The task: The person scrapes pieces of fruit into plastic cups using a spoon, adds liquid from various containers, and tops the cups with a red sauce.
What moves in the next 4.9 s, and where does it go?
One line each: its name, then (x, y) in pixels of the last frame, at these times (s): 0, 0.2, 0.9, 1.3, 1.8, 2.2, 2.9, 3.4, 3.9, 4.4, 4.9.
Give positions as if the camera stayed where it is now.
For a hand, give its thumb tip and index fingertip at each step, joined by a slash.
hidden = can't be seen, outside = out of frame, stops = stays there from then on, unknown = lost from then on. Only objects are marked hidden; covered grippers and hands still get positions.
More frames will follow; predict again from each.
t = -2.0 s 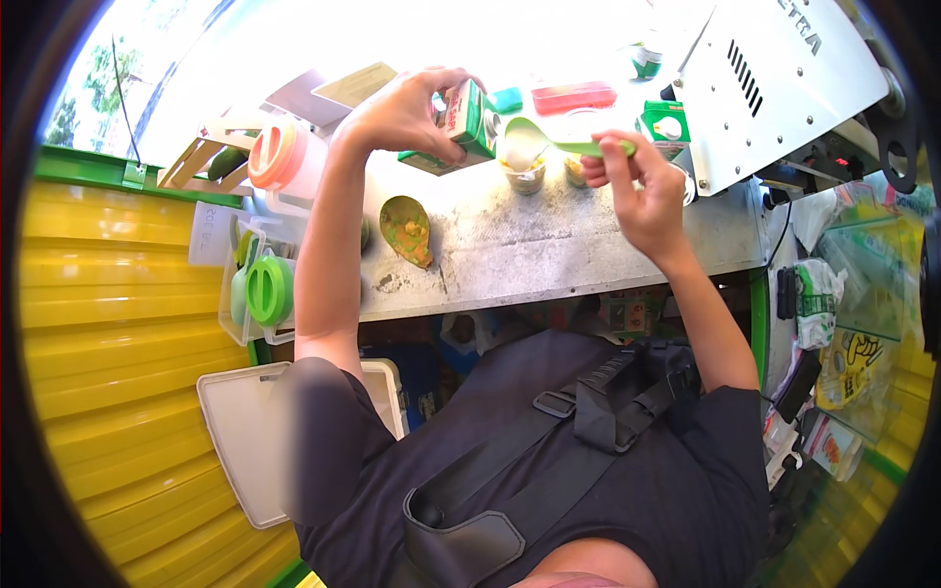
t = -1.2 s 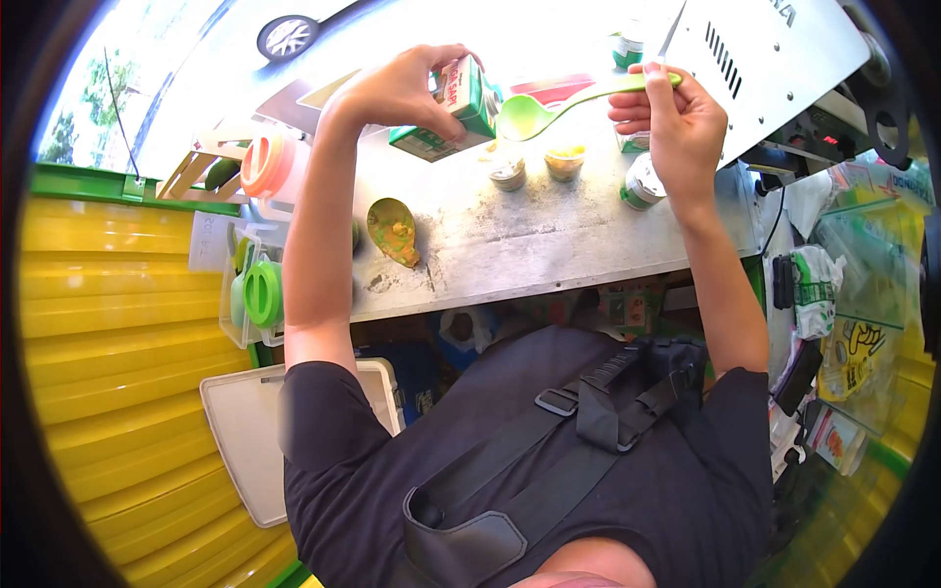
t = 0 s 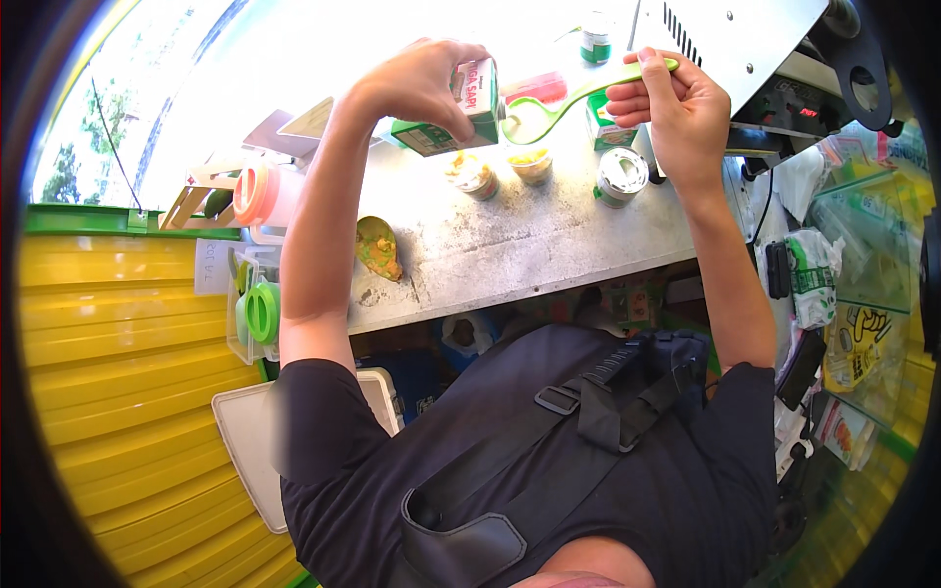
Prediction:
green milk carton: (457, 110) (459, 111) (416, 103) (358, 149) (373, 177) (376, 174) (376, 174) hidden hidden hidden hidden
light green plastic ladle: (568, 103) (569, 102) (561, 126) (537, 168) (552, 155) (546, 156) (493, 106) (458, 122) (477, 114) (484, 111) (485, 114)
pitcher with orange lid: (269, 198) (269, 198) (269, 198) (269, 198) (269, 198) (281, 194) (263, 204) (346, 214) (376, 203) stops
left hand: (462, 133)/(481, 66) (463, 134)/(481, 67) (413, 134)/(418, 65) (362, 167)/(341, 124) (385, 192)/(346, 168) (250, 215)/(266, 218) (189, 202)/(214, 223) (282, 172)/(300, 212) (330, 153)/(330, 178) (337, 135)/(317, 192) (336, 138)/(318, 191)
right hand: (645, 55)/(624, 62) (644, 56)/(624, 64) (624, 102)/(608, 103) (574, 226)/(566, 208) (598, 224)/(590, 209) (589, 219)/(583, 203) (573, 34)/(559, 46) (507, 50)/(493, 63) (515, 56)/(500, 73) (516, 57)/(506, 74) (523, 60)/(510, 75)

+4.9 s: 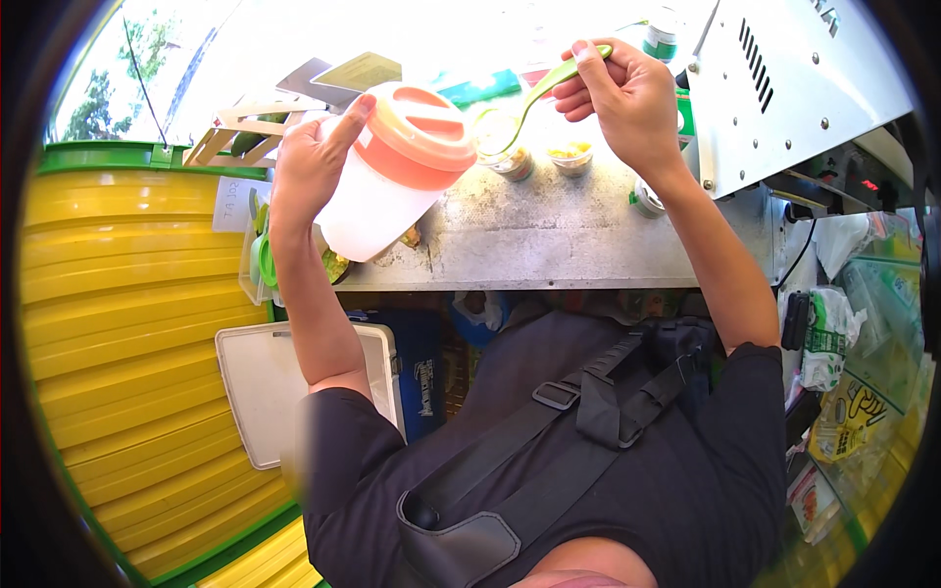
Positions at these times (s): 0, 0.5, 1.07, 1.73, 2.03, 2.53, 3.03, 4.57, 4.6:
light green plastic ladle: (528, 100) (520, 119) (524, 102) (526, 106) (527, 107) (527, 107) (516, 123) (618, 105) (618, 105)
pitcher with orange lid: (397, 168) (399, 163) (399, 162) (396, 169) (395, 169) (394, 167) (398, 160) (463, 142) (463, 142)
left hand: (364, 102)/(340, 153) (354, 102)/(350, 144) (366, 95)/(344, 147) (371, 98)/(353, 147) (370, 100)/(354, 147) (367, 99)/(351, 149) (360, 95)/(346, 145) (448, 47)/(400, 100) (450, 47)/(403, 101)
right hand: (579, 49)/(563, 62) (559, 93)/(550, 92) (573, 58)/(558, 67) unknown

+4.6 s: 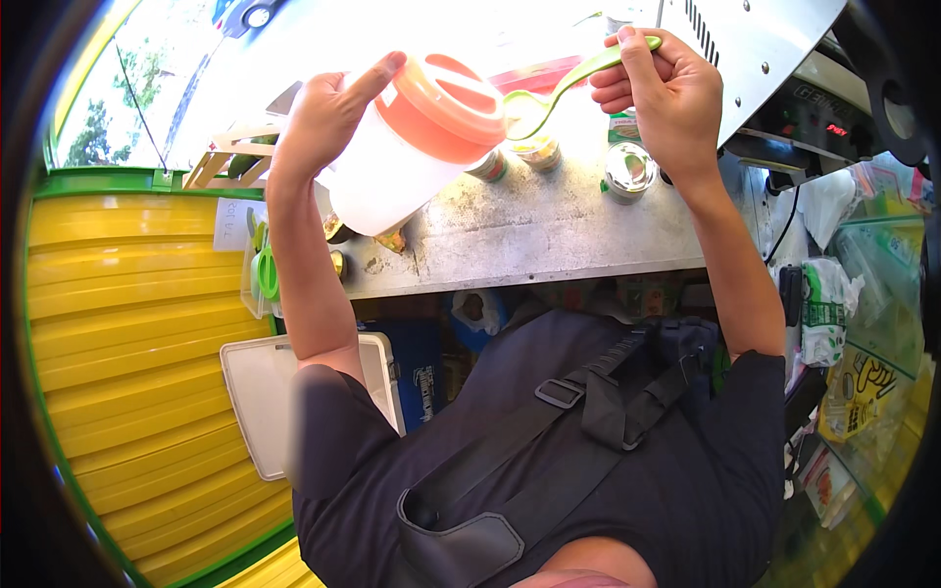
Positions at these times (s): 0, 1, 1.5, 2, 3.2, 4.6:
light green plastic ladle: (557, 91) (528, 122) (560, 94) (563, 94) (534, 130) (252, 227)
pitcher with orange lid: (419, 144) (422, 137) (421, 136) (420, 138) (354, 132) (308, 154)
left hand: (400, 61)/(366, 113) (400, 59)/(371, 111) (409, 54)/(381, 107) (410, 58)/(381, 109) (248, 96)/(276, 102) (317, 202)/(308, 199)
right hand: (624, 34)/(604, 50) (563, 163)/(566, 145) (621, 49)/(604, 58) (625, 47)/(608, 55) (580, 165)/(577, 148) (235, 212)/(243, 212)

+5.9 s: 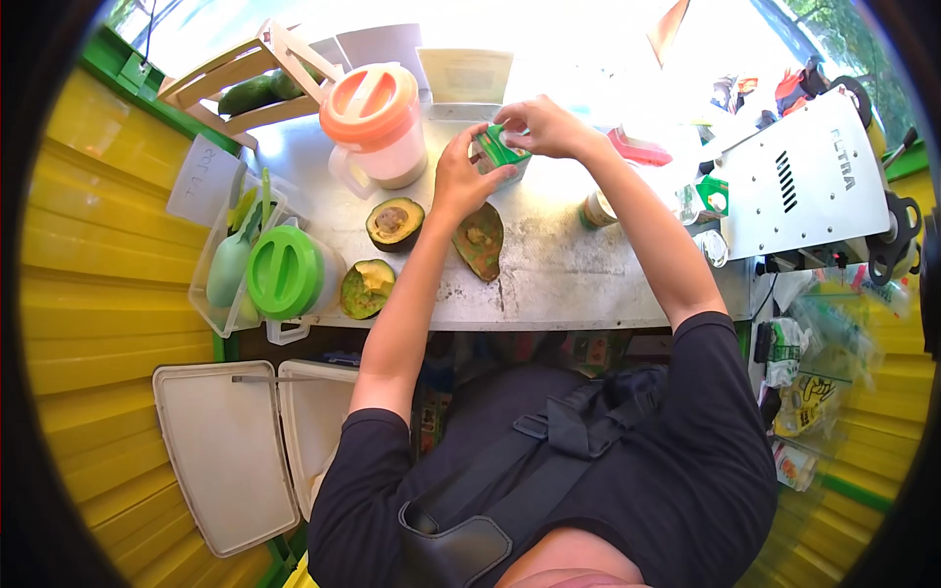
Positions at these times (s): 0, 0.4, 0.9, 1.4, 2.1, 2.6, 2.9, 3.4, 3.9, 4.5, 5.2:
green and white milk can: (707, 248) (707, 248) (702, 249) (722, 256) (689, 148) (662, 159) (661, 153) (680, 165) (666, 150) (675, 175) (665, 156)
plastic cup of fruit: (597, 210) (597, 210) (597, 210) (597, 210) (610, 209) (624, 211) stops
left hand: (513, 169)/(487, 128) (504, 161)/(461, 124) (703, 269)/(692, 228) (724, 287)/(720, 227) (613, 222)/(583, 188) (562, 272)/(533, 256) (540, 277)/(521, 265) (540, 277)/(523, 266) (536, 277)/(522, 268) (536, 277)/(523, 268) (580, 257)/(567, 238)
right hand: (508, 138)/(502, 126) (544, 125)/(558, 129) (738, 275)/(718, 277) (743, 263)/(726, 247) (710, 163)/(725, 137) (653, 189)/(694, 125) (650, 184)/(693, 123) (669, 197)/(710, 140) (653, 180)/(699, 122) (667, 205)/(706, 148) (654, 185)/(692, 129)

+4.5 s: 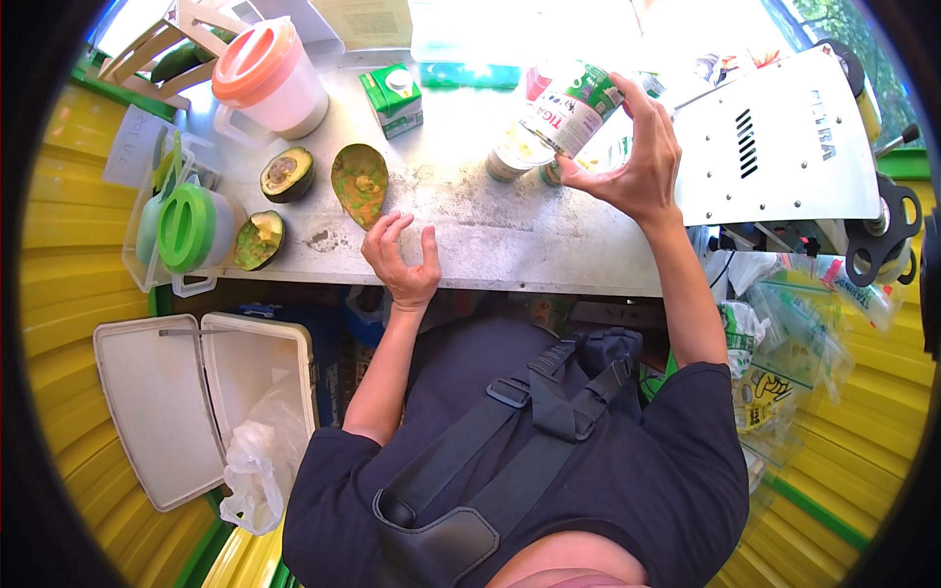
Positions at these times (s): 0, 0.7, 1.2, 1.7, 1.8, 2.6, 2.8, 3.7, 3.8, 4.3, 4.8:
green and white milk can: (570, 109) (561, 88) (572, 110) (563, 97) (594, 89) (652, 120) (645, 112) (650, 120) (640, 116) (623, 115) (652, 123)
left hand: (426, 229)/(408, 219) (475, 209)/(458, 187) (512, 180)/(486, 140) (511, 180)/(485, 142) (509, 181)/(483, 143) (486, 195)/(457, 161) (479, 201)/(451, 166) (474, 201)/(446, 165) stops
right hand: (568, 148)/(616, 77) (556, 126)/(601, 57) (568, 151)/(605, 87) (552, 137)/(603, 73) (582, 130)/(645, 70) (629, 154)/(684, 120) (625, 144)/(676, 110) (630, 154)/(682, 126) (622, 151)/(675, 119) (605, 151)/(658, 121) (625, 157)/(677, 136)

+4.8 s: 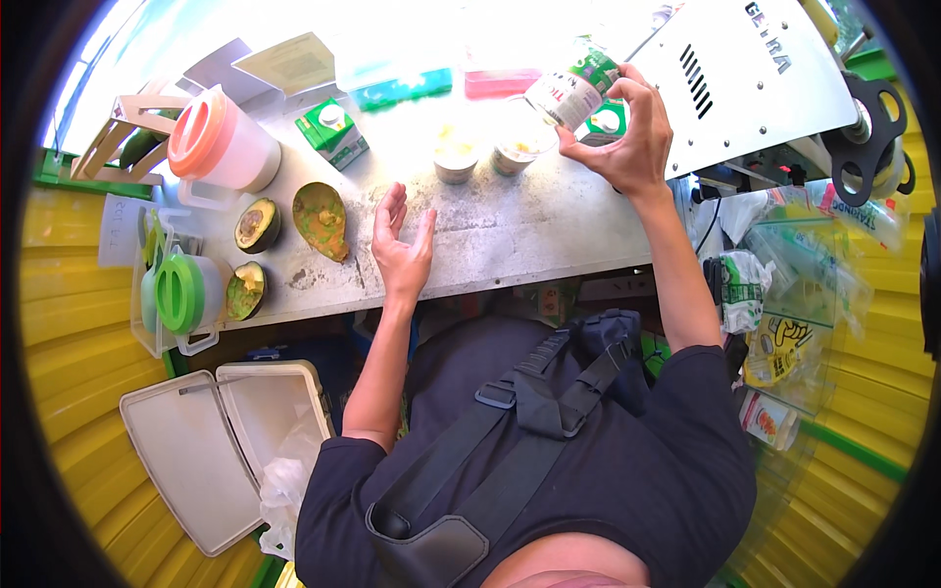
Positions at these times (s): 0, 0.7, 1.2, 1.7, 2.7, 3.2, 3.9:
green and white milk can: (573, 87) (556, 84) (582, 58) (614, 166) (592, 189) stops
clear rectangular container lid: (501, 50) (501, 50) (501, 50) (501, 50) (349, 9) (264, 94) (277, 116)
yellow-green serving spoon: hidden hidden hidden hidden (519, 60) (534, 57) (544, 39)
right hand: (561, 130)/(608, 93) (550, 114)/(604, 78) (624, 44)/(615, 51) (651, 163)/(638, 165) (559, 48)/(563, 36) (553, 64)/(551, 59) (589, 35)/(591, 38)

